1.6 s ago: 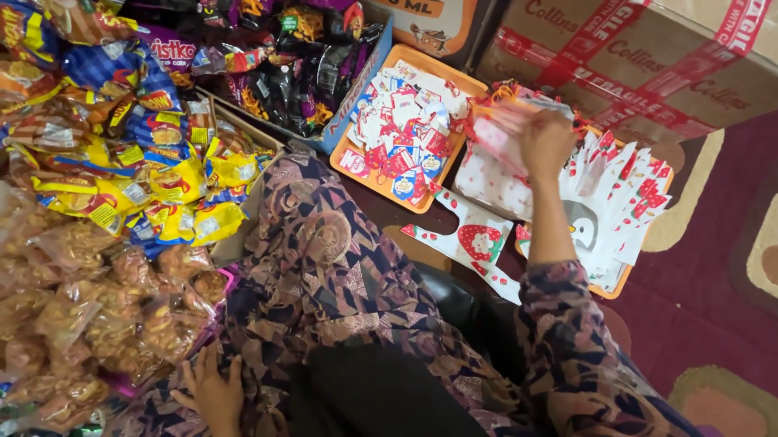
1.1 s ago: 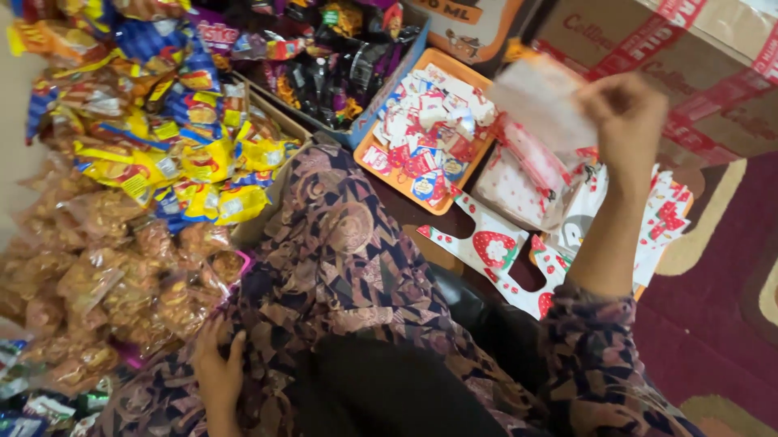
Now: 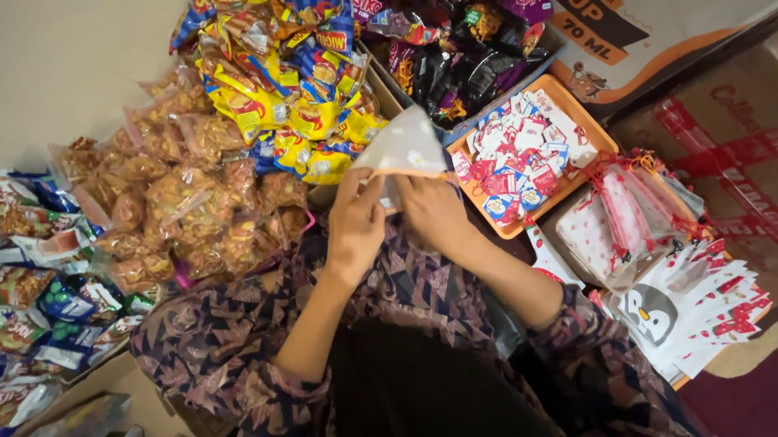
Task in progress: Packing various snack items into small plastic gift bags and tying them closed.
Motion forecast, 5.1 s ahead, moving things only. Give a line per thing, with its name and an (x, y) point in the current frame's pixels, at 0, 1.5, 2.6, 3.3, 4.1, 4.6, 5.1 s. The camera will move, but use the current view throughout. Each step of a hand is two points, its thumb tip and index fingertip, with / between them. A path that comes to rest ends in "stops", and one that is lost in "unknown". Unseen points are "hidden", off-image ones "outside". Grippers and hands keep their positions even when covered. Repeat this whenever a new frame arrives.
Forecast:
translucent daisy-print drawstring bag: (405, 152) (362, 114) (344, 119) (382, 128) (387, 138) (238, 183) (263, 200)
black snack packet: hidden (439, 146) (418, 157) (397, 146) (390, 144) (244, 198) (256, 198)
left hand: (373, 200)/(382, 168) (382, 159)/(390, 120) (386, 189)/(410, 141) (401, 194)/(434, 173) (379, 184)/(389, 170) (220, 218)/(222, 181) (242, 228)/(233, 186)
right hand: (403, 191)/(395, 178) (457, 162)/(457, 144) (410, 182)/(398, 175) (393, 158)/(390, 144) (393, 195)/(392, 189) (355, 136)/(340, 133) (340, 156)/(335, 153)

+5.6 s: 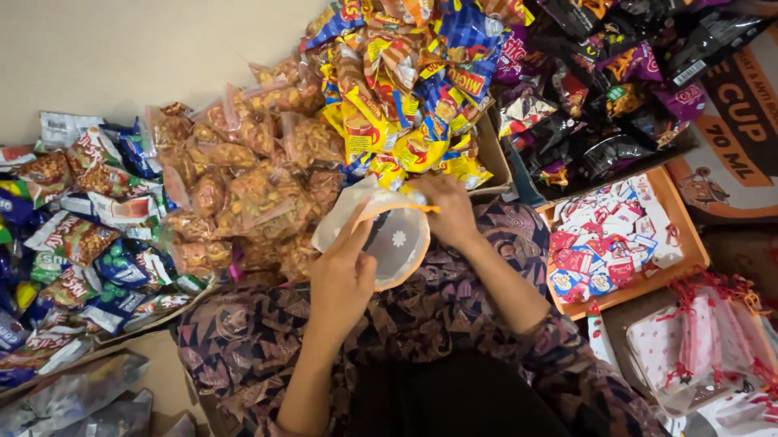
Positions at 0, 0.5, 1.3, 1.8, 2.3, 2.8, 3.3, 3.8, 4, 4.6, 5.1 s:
translucent daisy-print drawstring bag: (374, 233) (377, 226) (334, 225) (302, 228) (286, 221) (125, 317) (26, 374) (24, 390) (14, 387) (52, 343) (38, 355)
black snack packet: (387, 243) (396, 227) hidden hidden hidden hidden hidden hidden hidden hidden hidden
yellow snack packet: (419, 192) (506, 167) (356, 211) (307, 215) (317, 202) (99, 319) (12, 377) (17, 390) (7, 384) hidden hidden
peanut snack packet: hidden hidden (62, 284) (62, 284) (62, 284) (62, 284) (62, 284) (55, 289) (31, 267) (107, 315) (81, 326)
left hand: (361, 254)/(372, 207) (372, 246)/(386, 197) (369, 276)/(385, 232) (302, 268)/(309, 264) (292, 278)/(289, 232) (105, 345)/(60, 315) (33, 410)/outside (18, 411)/outside (12, 402)/outside (42, 376)/outside (32, 383)/outside
right hand: (407, 208)/(408, 185) (494, 192)/(502, 149) (388, 230)/(389, 221) (338, 242)/(337, 227) (329, 231)/(331, 218) (175, 318)/(154, 314) (102, 278)/(83, 280) (69, 304)/(56, 305) (11, 297)/(10, 289) (94, 317)/(67, 318) (57, 361)/(61, 357)

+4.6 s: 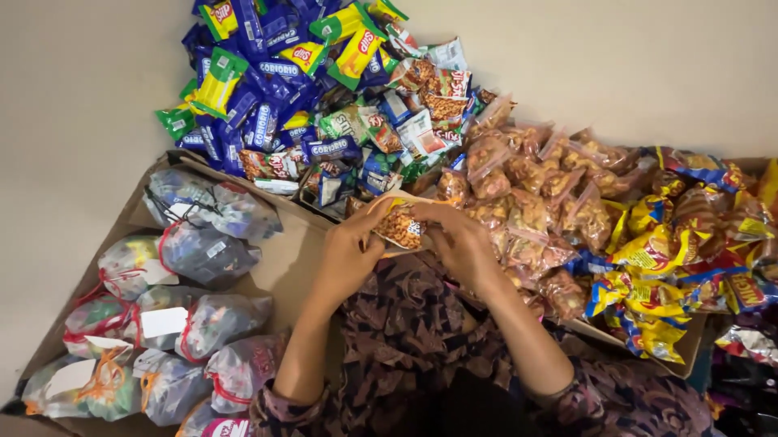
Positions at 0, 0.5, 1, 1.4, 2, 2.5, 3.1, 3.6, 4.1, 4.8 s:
translucent daisy-print drawstring bag: (395, 225) (374, 221) (344, 215) (302, 181) (305, 187) (356, 222) (519, 355) outside outside outside
yellow snack packet: hidden hidden (356, 226) (315, 195) (321, 200) (357, 243) hidden hidden hidden hidden
peanut snack packet: (401, 225) (375, 214) (349, 203) (315, 179) (318, 183) (397, 236) (528, 323) (577, 427) (551, 424) hidden
blue cookie packet: (263, 126) (263, 126) (263, 126) (257, 119) (240, 105) (358, 226) (540, 367) outside outside outside
left hand: (375, 243)/(392, 195) (357, 238)/(379, 193) (297, 186)/(310, 166) (265, 137)/(254, 123) (241, 129)/(240, 113) (344, 242)/(347, 213) (504, 369)/(526, 335) outside/(581, 436) outside/(541, 428) (495, 402)/(496, 402)
right hand: (419, 229)/(413, 215) (375, 236)/(369, 231) (367, 188)/(350, 182) (329, 153)/(312, 141) (331, 161)/(317, 142) (390, 220)/(369, 188) (558, 357)/(553, 349) outside outside outside

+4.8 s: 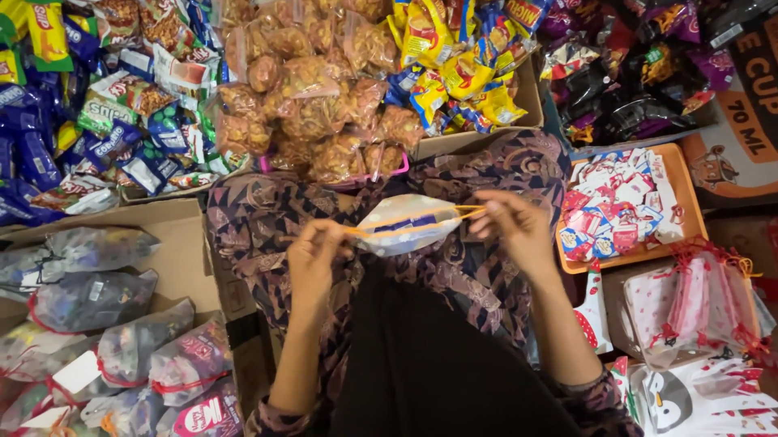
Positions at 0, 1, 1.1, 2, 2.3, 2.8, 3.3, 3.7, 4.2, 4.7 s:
translucent daisy-print drawstring bag: (407, 225) (487, 209) (494, 210) (519, 298) (534, 297) (549, 297) (539, 295) (541, 300) (534, 295) (508, 296)
yellow snack packet: hidden hidden hidden (525, 297) (538, 297) (554, 300) (543, 296) (546, 300) (543, 297) (521, 296)
red birthday gift tag: hidden hidden hidden hidden hidden hidden hidden (622, 213) (613, 231) (555, 249)
blue and white gift tag: hidden hidden hidden hidden hidden hidden hidden hidden (620, 246) (600, 250)
left hand: (331, 227)/(335, 227) (432, 232)/(427, 232) (443, 253)/(420, 209) (522, 242)/(521, 258) (539, 242)/(536, 257) (560, 247)/(554, 262) (552, 242)/(547, 259) (553, 244)/(550, 260) (551, 244)/(550, 254) (538, 252)/(531, 250)
right hand: (494, 201)/(482, 190) (449, 243)/(437, 230) (470, 239)/(453, 233) (617, 196)/(613, 190) (612, 228)/(613, 213) (596, 220)/(607, 210) (603, 243)/(610, 215) (609, 222)/(622, 223) (617, 222)/(623, 219) (578, 236)/(580, 220)

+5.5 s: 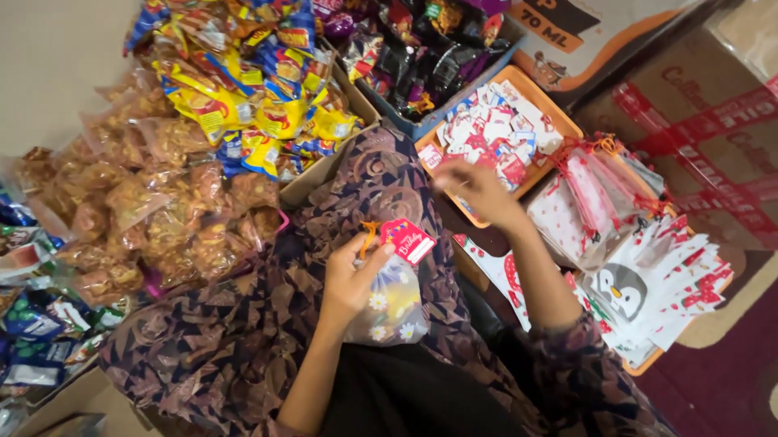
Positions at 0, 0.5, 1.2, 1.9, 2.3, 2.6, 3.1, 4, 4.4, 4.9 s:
translucent daisy-print drawstring bag: (389, 301) (378, 304) (363, 309) (361, 314) (357, 314) (361, 319) (359, 330) (360, 324) (357, 306) (344, 342)
yellow snack packet: (399, 297) (390, 301) (372, 312) (370, 320) (364, 316) (367, 332) (365, 329) (363, 323) (370, 312) hidden
red birthday gift tag: (407, 240) (402, 257) hidden hidden (340, 258) (344, 274) hidden hidden (365, 237) (305, 264)
left hand: (396, 250)/(391, 252) (360, 245)/(361, 241) (350, 251)/(351, 240) (345, 264)/(351, 244) (324, 264)/(347, 265) (327, 272)/(348, 255) (354, 284)/(364, 274) (345, 302)/(361, 292) (243, 310)/(275, 315) (340, 328)/(351, 303)
right hand: (436, 187)/(434, 172) (387, 256)/(371, 244) (360, 241)/(345, 246) (349, 279)/(350, 274) (359, 266)/(345, 269) (389, 211)/(377, 206) (338, 257)/(327, 269) (359, 269)/(369, 292) (403, 221)/(393, 214) (377, 291)/(342, 281)

